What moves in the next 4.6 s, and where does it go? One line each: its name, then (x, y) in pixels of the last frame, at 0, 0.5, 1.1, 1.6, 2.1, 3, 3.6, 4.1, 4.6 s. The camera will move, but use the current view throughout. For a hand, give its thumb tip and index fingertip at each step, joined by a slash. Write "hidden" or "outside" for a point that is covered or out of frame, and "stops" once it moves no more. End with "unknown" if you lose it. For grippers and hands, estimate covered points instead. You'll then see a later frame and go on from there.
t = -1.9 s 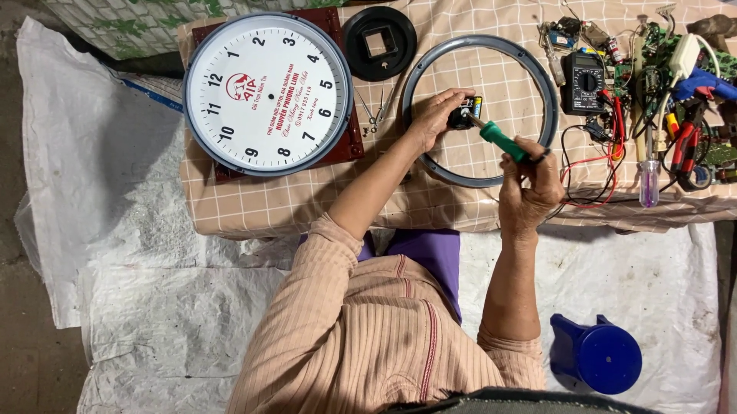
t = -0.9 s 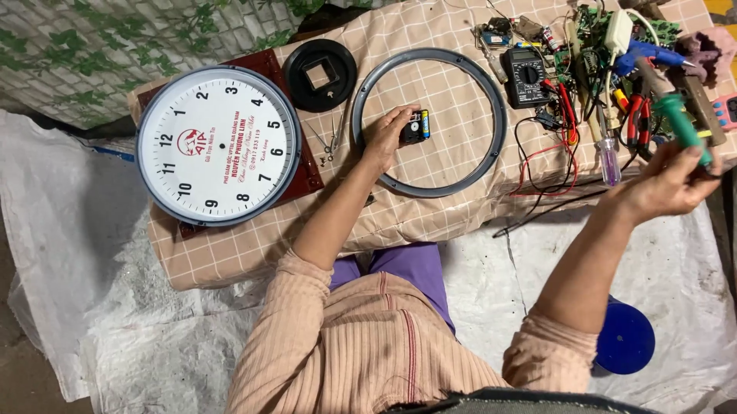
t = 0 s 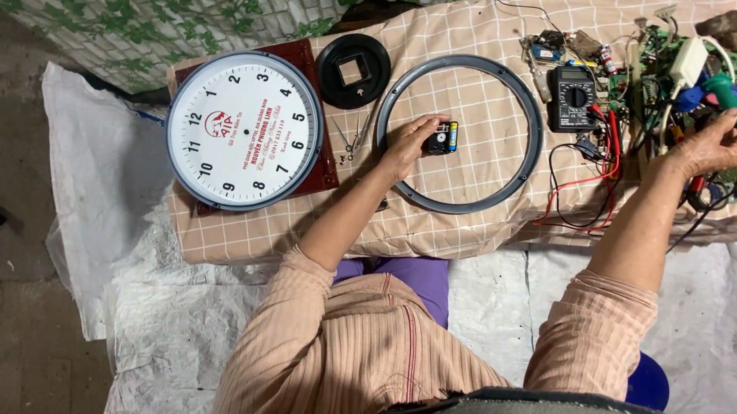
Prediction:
green-handled soldering iron: (720, 87) (721, 89) (707, 114) (707, 114) hidden hidden hidden hidden hidden
black clock movement with battery: (441, 137) (446, 139) (453, 153) (453, 156) (444, 164) stops
small clear plastic cover: (381, 205) (381, 205) (381, 205) (381, 205) (388, 205) (400, 206) (397, 206) (395, 211) (393, 216)
left hand: (438, 122)/(449, 119) (441, 123)/(451, 124) (455, 137)/(459, 133) (456, 140)/(457, 141) (398, 164)/(406, 154) (377, 203)/(380, 188) (389, 196)/(384, 190) (422, 193)/(422, 194) (454, 172)/(454, 136)
right hand: outside/(732, 109) (729, 123)/(712, 123) (558, 214)/(562, 205) (435, 220)/(439, 214) (382, 219)/(392, 202) (401, 220)/(408, 204) (407, 227)/(403, 205) (419, 206)/(419, 194) (466, 182)/(472, 176)

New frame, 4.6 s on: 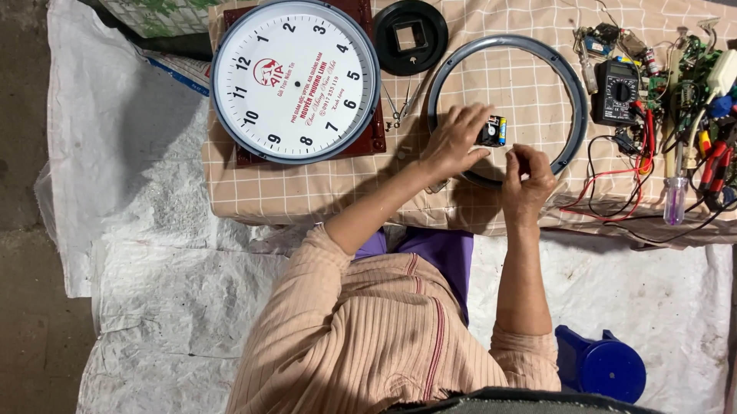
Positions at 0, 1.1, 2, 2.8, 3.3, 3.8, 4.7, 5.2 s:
black clock movement with battery: (492, 131) (489, 125) (499, 128) (498, 131) (501, 130) (510, 129) (517, 134) (509, 138)
tiny white gear: hidden hidden hidden hidden (486, 126) (459, 97) (405, 143) hidden
left hand: (485, 146)/(494, 108) (482, 144)/(486, 108) (495, 150)/(497, 106) (481, 134)/(484, 133) (483, 129)/(486, 131) (459, 97)/(465, 94) (400, 149)/(407, 137) (410, 155)/(414, 144)
right hand: (508, 149)/(515, 144) (497, 134)/(491, 122) (505, 126)/(515, 116) (504, 128)/(507, 123) (507, 132)/(506, 131) (514, 131)/(508, 133) (522, 138)/(518, 135) (515, 139)/(511, 139)

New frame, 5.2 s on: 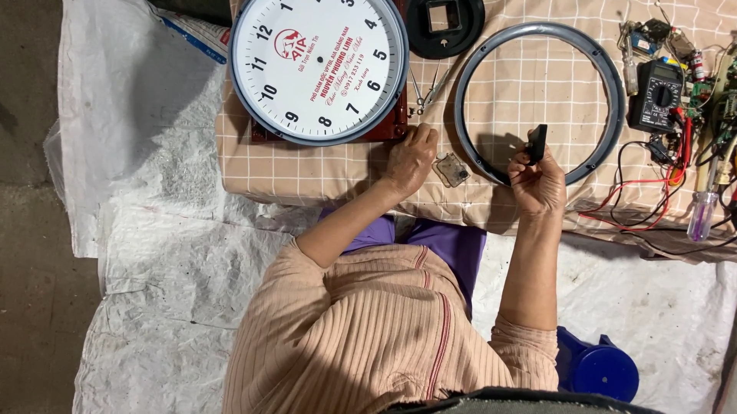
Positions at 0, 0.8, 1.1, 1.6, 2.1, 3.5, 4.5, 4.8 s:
black clock movement with battery: (537, 144) (532, 145) (530, 146) (523, 146) (524, 148) (518, 154) (494, 142) (494, 142)
left hand: (427, 151)/(432, 140) (451, 145)/(454, 138) (449, 151)/(455, 147) (469, 146)/(475, 132) (511, 149)/(517, 137) (506, 152)/(509, 142) (494, 139)/(493, 140) (496, 136)/(492, 141)
right hand: (541, 144)/(537, 143) (536, 146)/(532, 143) (535, 147)/(530, 138) (526, 144)/(524, 133) (526, 159)/(525, 155) (521, 150)/(524, 135) (491, 145)/(494, 142) (496, 145)/(496, 146)

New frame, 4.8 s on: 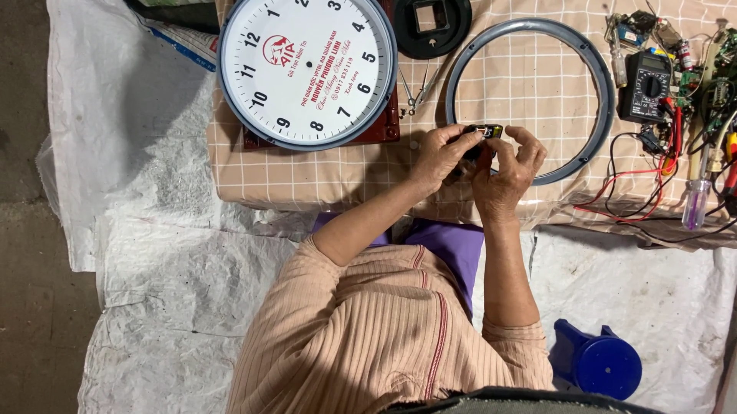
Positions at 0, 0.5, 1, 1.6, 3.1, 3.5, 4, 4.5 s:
black clock movement with battery: (484, 139) (484, 138) (483, 140) (469, 128) (445, 109) (468, 130) (474, 137) (479, 141)
left hand: (485, 133)/(482, 138) (485, 131)/(483, 137) (481, 130)/(477, 132) (461, 119)/(459, 120) (439, 101)/(438, 103) (463, 126)/(465, 121) (468, 133)/(470, 129) (468, 138)/(472, 136)
right hand: (486, 142)/(486, 143) (477, 140)/(489, 139) (493, 144)/(501, 138) (522, 142)/(529, 136) (474, 138)/(481, 134) (467, 139)/(469, 135) (472, 148)/(477, 144) (479, 151)/(484, 149)

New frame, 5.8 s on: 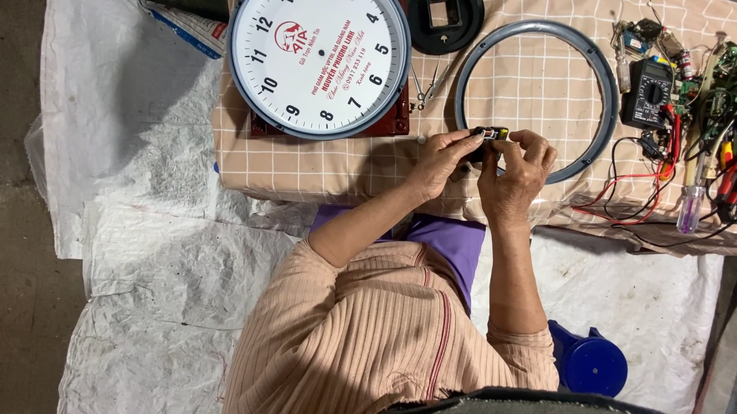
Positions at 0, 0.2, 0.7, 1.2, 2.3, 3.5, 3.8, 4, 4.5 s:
left hand: (483, 140)/(480, 134) (481, 140)/(480, 135) (486, 138)/(487, 134) (481, 135)/(482, 131) (466, 129)/(466, 127) (477, 142)/(481, 136) (482, 141)/(484, 136) (481, 140)/(483, 135) (485, 148)/(486, 135)
right hand: (490, 145)/(492, 146) (490, 144)/(493, 149) (489, 143)/(496, 147) (510, 150)/(511, 150) (524, 148)/(524, 144) (491, 150)/(494, 143) stops

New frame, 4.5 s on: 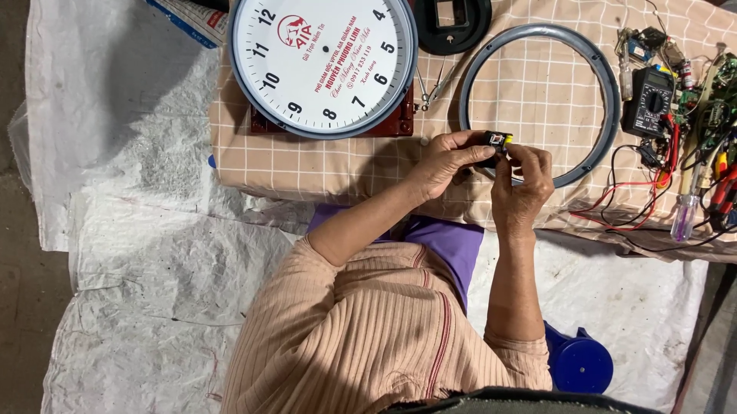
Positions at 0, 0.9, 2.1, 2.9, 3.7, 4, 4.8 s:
black clock movement with battery: (493, 147) (506, 152) (484, 144) (438, 110) (439, 112) (440, 115) (460, 140)
tiny white gear: hidden (421, 140) hidden hidden hidden hidden (470, 148)
left hand: (493, 152)/(494, 139) (492, 161)/(495, 120) (469, 148)/(473, 133) (427, 120)/(432, 87) (429, 123)/(433, 91) (430, 125)/(433, 93) (451, 153)/(456, 120)
right hand: (502, 151)/(506, 147) (514, 154)/(513, 158) (482, 148)/(491, 150) (457, 160)/(451, 151) (447, 150)/(451, 148) (460, 139)/(461, 141) (475, 151)/(473, 151)

